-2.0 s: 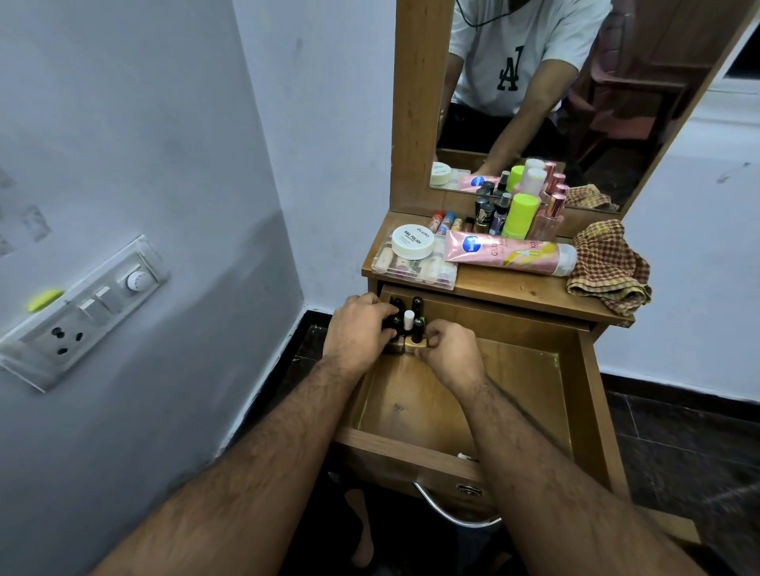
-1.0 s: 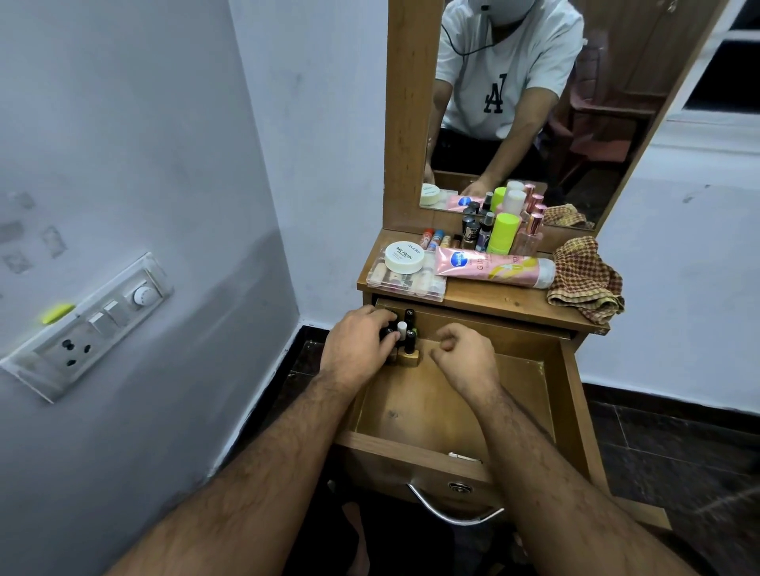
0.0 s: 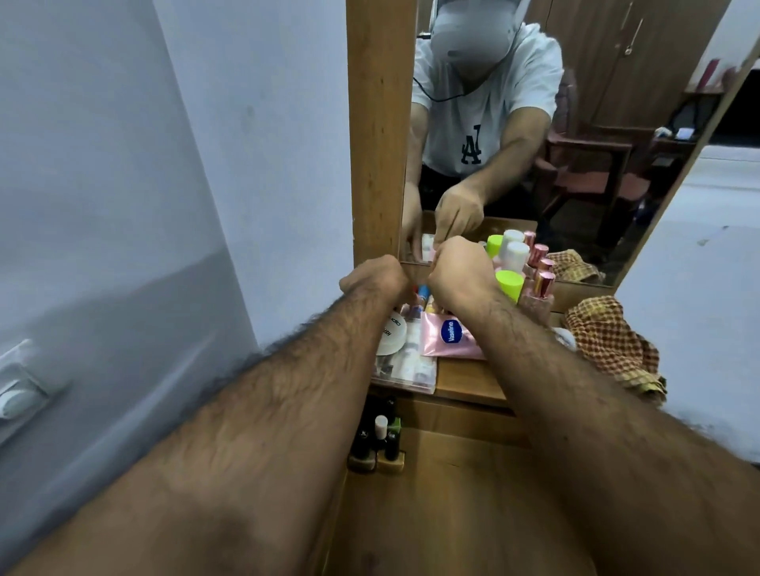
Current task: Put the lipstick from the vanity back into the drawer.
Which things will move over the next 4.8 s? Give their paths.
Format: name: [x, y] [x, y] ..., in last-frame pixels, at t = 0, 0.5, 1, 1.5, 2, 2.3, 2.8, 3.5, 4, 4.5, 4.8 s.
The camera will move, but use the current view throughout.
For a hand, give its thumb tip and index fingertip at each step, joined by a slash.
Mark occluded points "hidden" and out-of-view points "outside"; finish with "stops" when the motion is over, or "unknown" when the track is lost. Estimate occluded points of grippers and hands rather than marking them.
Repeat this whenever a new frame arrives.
red-capped lip balm: [409, 296] [410, 292] [352, 270] [345, 275] [350, 251] [394, 318] [440, 453] [443, 475] [433, 460] [415, 449] [412, 445]
blue-capped lip balm: [422, 297] [422, 297] [415, 288] [408, 279] [399, 268] [448, 328] [475, 478] [464, 480] [448, 466] [430, 457] [427, 454]
left hand: [421, 298]/[403, 296] [412, 291]/[397, 300] [355, 266]/[344, 293] [344, 274]/[341, 290] [348, 257]/[348, 263] [399, 330]/[401, 339] [442, 462]/[434, 466] [438, 498]/[420, 504] [424, 492]/[414, 488] [425, 491]/[409, 480] [426, 491]/[411, 477]
right hand: [442, 273]/[436, 269] [435, 278]/[430, 273] [420, 288]/[417, 275] [408, 296]/[416, 283] [399, 267]/[400, 270] [441, 340]/[446, 343] [470, 474]/[476, 480] [459, 475]/[469, 476] [453, 462]/[456, 466] [428, 462]/[432, 460] [424, 461]/[427, 457]

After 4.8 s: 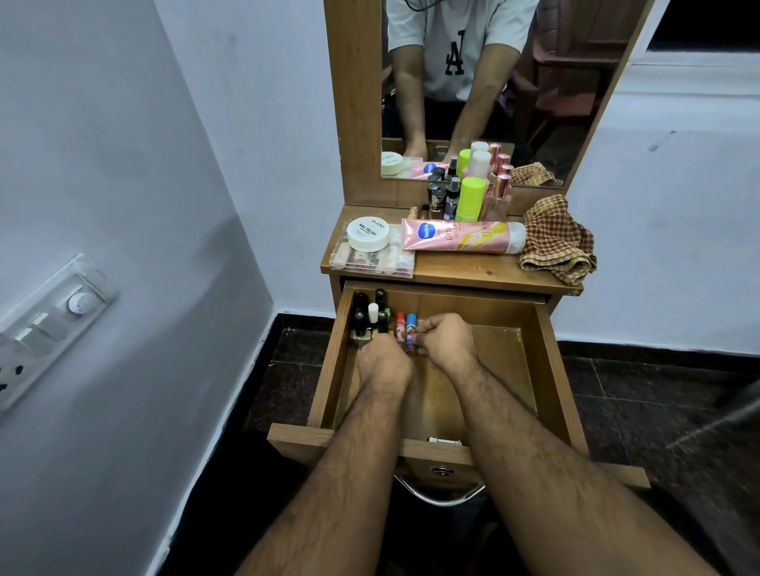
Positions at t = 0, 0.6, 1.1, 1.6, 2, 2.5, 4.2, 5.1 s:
yellow-capped lip balm: [413, 214] [413, 214] [413, 214] [413, 214] [413, 214] [410, 219] [333, 182] [422, 317]
black-capped brown lipstick: [424, 213] [424, 213] [424, 213] [424, 213] [424, 213] hidden [382, 189] [450, 329]
left hand: [410, 355]/[399, 348] [407, 354]/[398, 346] [410, 352]/[397, 346] [425, 250]/[423, 248] [420, 192]/[406, 194] [420, 215]/[406, 215] [332, 180]/[326, 185] [429, 325]/[424, 324]
right hand: [410, 339]/[411, 334] [414, 337]/[414, 338] [420, 330]/[419, 332] [448, 245]/[449, 255] [454, 203]/[459, 214] [450, 199]/[451, 208] [379, 190]/[382, 190] [448, 329]/[454, 327]

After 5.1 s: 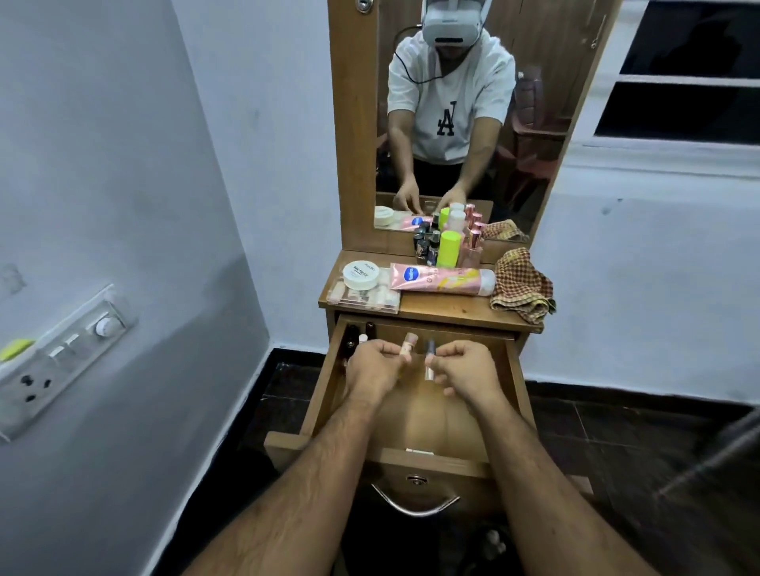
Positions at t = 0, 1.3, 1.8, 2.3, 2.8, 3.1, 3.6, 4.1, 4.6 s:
yellow-capped lip balm: [405, 348] [409, 371] [409, 371] [409, 371] [410, 385] [419, 363] [409, 365] stops
black-capped brown lipstick: [430, 360] [424, 374] [424, 373] hidden hidden hidden hidden [439, 385] [438, 385]
left hand: [411, 355]/[407, 354] [393, 383]/[382, 376] [403, 388]/[386, 398] [392, 398]/[381, 404] [377, 394]/[376, 393] [377, 392]/[375, 390] [380, 390]/[379, 384] stops
right hand: [427, 358]/[433, 357] [425, 370]/[430, 369] [423, 366]/[428, 368] [425, 364]/[418, 355] [414, 385]/[404, 378] [412, 365]/[418, 367] [411, 365]/[413, 365] [448, 356]/[448, 354] [440, 365]/[437, 363]

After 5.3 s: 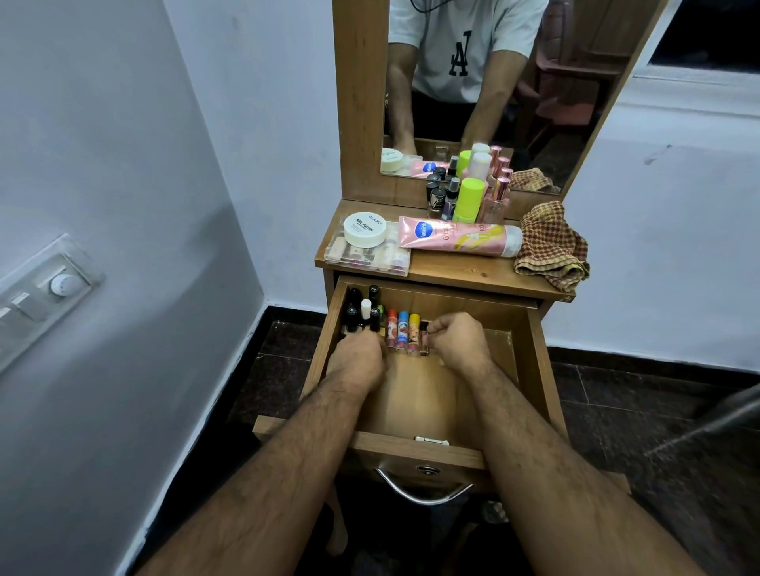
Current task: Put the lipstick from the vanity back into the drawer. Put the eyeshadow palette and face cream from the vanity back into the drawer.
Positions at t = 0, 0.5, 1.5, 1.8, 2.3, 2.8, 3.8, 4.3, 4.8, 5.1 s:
clear plastic palette case: [368, 251] [368, 251] [368, 251] [368, 251] [368, 251] [368, 251] [357, 248] [346, 257] [324, 250] [313, 249]
round white jar: [365, 229] [365, 229] [365, 229] [365, 229] [365, 229] [365, 229] [365, 229] [344, 232] [384, 210] [383, 220]
left hand: [381, 356]/[384, 347] [382, 358]/[384, 344] [392, 353]/[392, 335] [395, 342]/[394, 334] [412, 312]/[411, 293] [347, 260]/[342, 253] [319, 239]/[315, 252] [311, 250]/[312, 257] [282, 247]/[279, 252] [272, 248]/[268, 251]
right hand: [426, 338]/[424, 333] [427, 350]/[429, 323] [424, 346]/[423, 337] [428, 335]/[429, 336] [447, 319]/[449, 324] [426, 283]/[427, 288] [409, 239]/[415, 242] [334, 236]/[357, 203] [373, 214]/[392, 194] [374, 224]/[392, 207]

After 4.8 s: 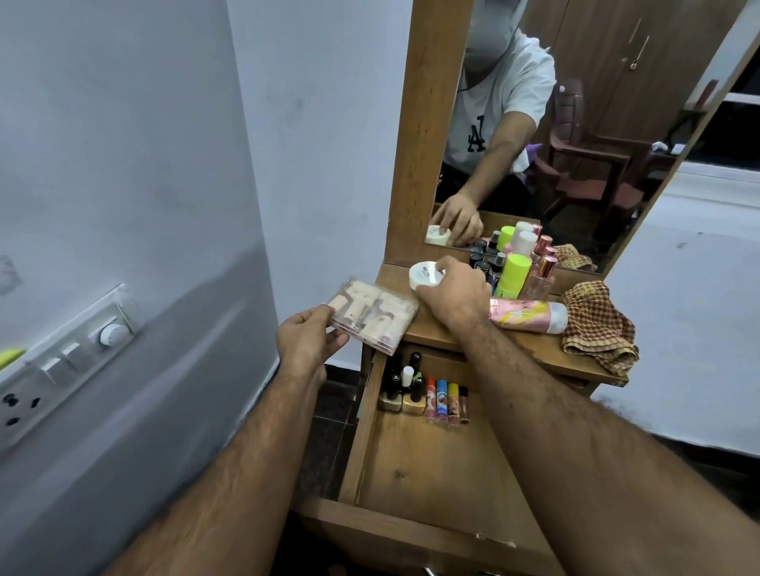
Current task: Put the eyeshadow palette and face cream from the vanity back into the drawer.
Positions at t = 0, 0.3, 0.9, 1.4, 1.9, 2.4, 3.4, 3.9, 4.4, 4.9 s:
clear plastic palette case: [372, 315] [362, 313] [430, 347] [441, 457] [428, 463] [422, 455] [420, 452] [415, 461] stops
left hand: [329, 309]/[326, 313] [320, 309]/[317, 313] [387, 356]/[384, 361] [418, 452]/[410, 452] [402, 456]/[399, 453] [404, 462]/[402, 452] [408, 458]/[410, 448] [416, 333]/[413, 328] [411, 280]/[406, 278] [419, 281]/[415, 276]
right hand: [421, 282]/[438, 264] [420, 291]/[437, 275] [465, 354]/[475, 346] [478, 473]/[492, 460] [462, 480]/[466, 480] [455, 467]/[452, 464] [461, 449]/[461, 439] [463, 344]/[460, 337] [455, 298]/[445, 284] [456, 296]/[457, 280]

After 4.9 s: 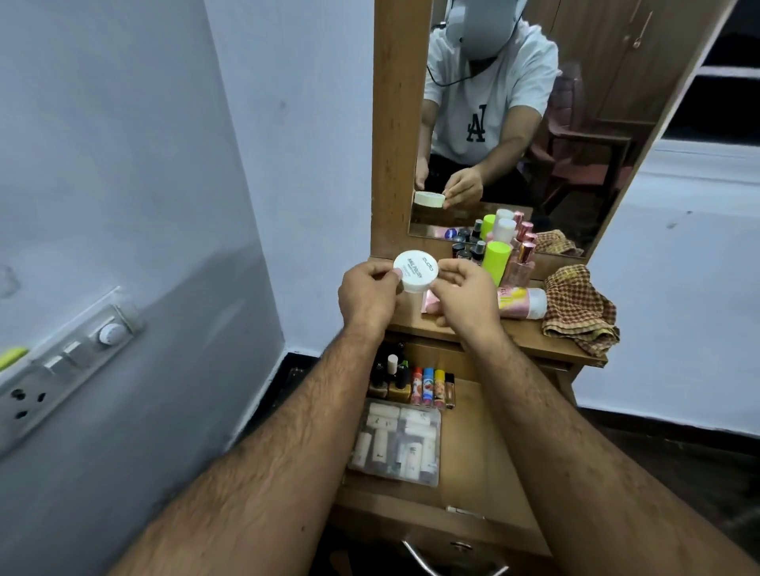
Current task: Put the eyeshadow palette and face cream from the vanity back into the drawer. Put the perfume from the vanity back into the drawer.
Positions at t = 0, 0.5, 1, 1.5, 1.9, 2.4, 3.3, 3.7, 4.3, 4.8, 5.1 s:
round white jar: [416, 270] [422, 392] [406, 421] [403, 427] [404, 428] [405, 428] [399, 435] stops
small black perfume bottle: [461, 267] [461, 267] [461, 267] [461, 267] [461, 267] [461, 267] [461, 267] [461, 267] [463, 260] [435, 250] [421, 249]
small blue-labelled perfume bottle: [477, 254] [477, 254] [477, 254] [477, 254] [477, 254] [477, 254] [477, 254] [477, 254] [477, 254] [477, 254] [472, 269]
left hand: [397, 272]/[394, 267] [406, 403]/[403, 393] [392, 424]/[388, 414] [393, 440]/[377, 423] [393, 442]/[378, 423] [395, 431]/[389, 412] [432, 372]/[433, 349] [448, 293]/[444, 276] [471, 267]/[456, 249] [443, 255]/[430, 240] [427, 254]/[414, 237]
right hand: [433, 284]/[434, 268] [437, 407]/[444, 395] [429, 441]/[427, 427] [428, 454]/[418, 442] [427, 451]/[421, 442] [430, 433]/[427, 417] [475, 379]/[472, 375] [513, 297]/[511, 294] [502, 254]/[498, 248] [489, 235]/[478, 228] [477, 249]/[472, 242]

